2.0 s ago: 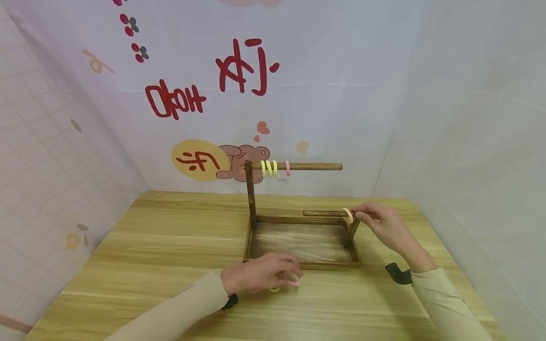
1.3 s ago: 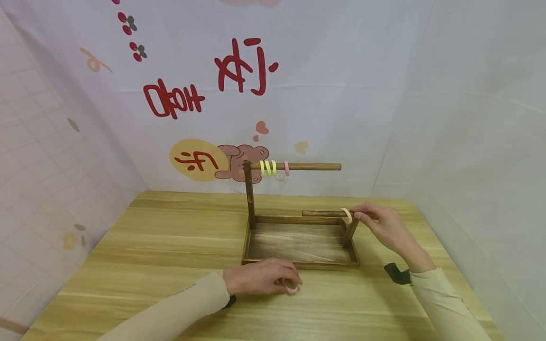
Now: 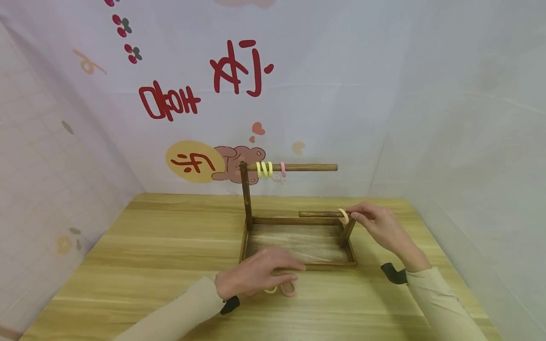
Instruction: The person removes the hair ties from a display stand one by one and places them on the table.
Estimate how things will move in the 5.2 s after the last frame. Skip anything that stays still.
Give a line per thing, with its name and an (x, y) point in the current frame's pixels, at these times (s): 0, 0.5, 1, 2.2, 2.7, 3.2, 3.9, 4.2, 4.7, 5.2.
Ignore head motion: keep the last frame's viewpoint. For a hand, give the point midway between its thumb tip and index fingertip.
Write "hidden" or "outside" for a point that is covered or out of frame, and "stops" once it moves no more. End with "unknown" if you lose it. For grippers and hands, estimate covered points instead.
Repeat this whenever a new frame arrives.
left hand: (302, 278) (316, 263) (333, 238) (346, 219) (348, 221) (347, 219) (344, 216) (343, 216) (339, 213) (336, 215)

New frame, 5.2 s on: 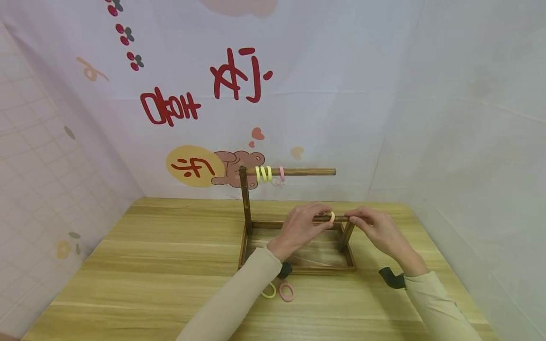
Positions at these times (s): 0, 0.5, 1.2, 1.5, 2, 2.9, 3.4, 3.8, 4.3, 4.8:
peach hair tie: (332, 217) (330, 219) (329, 218) (327, 218) (323, 218) (318, 217) (314, 217) (311, 218) (308, 217) (305, 217)
left hand: (334, 219) (332, 220) (331, 221) (329, 221) (324, 219) (320, 219) (316, 219) (313, 220) (311, 219) (307, 219)

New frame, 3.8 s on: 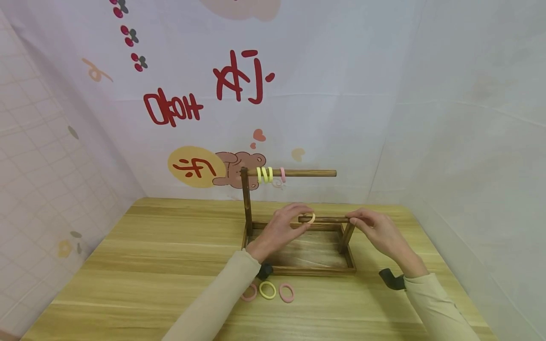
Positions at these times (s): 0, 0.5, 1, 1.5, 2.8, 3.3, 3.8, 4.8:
peach hair tie: (311, 219) (308, 218) (305, 218) (301, 218) (295, 237) (301, 250) (306, 263) (307, 285)
left hand: (314, 221) (311, 220) (307, 220) (302, 221) (299, 241) (305, 254) (310, 268) (312, 292)

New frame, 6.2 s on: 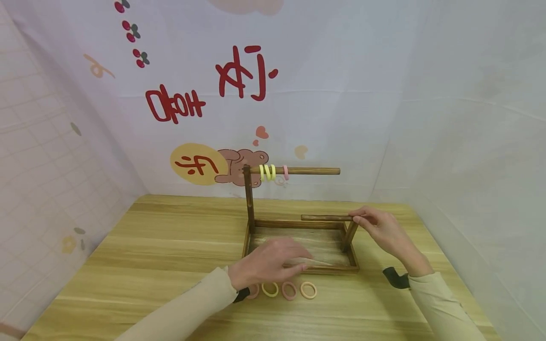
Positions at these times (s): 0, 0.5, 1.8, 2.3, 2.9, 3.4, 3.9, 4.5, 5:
left hand: (311, 266) (296, 230) (253, 175) (249, 172) stops
right hand: (354, 219) (354, 219) (354, 219) (354, 219) (354, 217) (347, 205) (315, 176) (286, 172) (285, 171)

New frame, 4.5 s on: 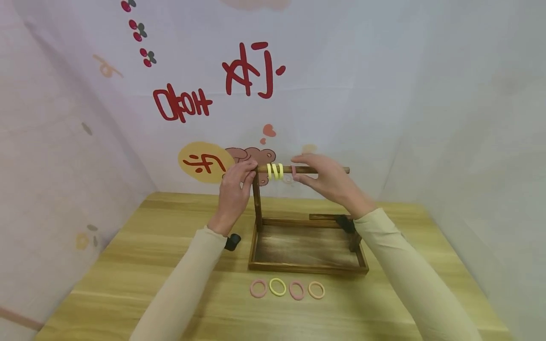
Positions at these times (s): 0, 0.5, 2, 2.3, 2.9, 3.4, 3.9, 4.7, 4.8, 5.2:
pink hair tie: (294, 171) (295, 173) (290, 171) (291, 171) (296, 171) (301, 170) (306, 171) (316, 170) stops
right hand: (293, 171) (292, 171) (289, 172) (291, 172) (294, 172) (299, 170) (305, 170) (316, 170) stops

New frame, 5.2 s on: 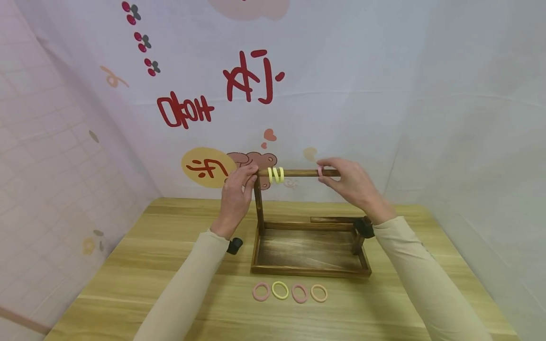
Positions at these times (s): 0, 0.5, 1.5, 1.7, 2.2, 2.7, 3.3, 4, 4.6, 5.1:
pink hair tie: (320, 172) (325, 172) (334, 173) (335, 173) (339, 173) (343, 172) (349, 172) (356, 177) (359, 201) (354, 229)
right hand: (319, 172) (324, 172) (333, 172) (335, 172) (339, 171) (344, 172) (349, 171) (357, 177) (358, 202) (352, 232)

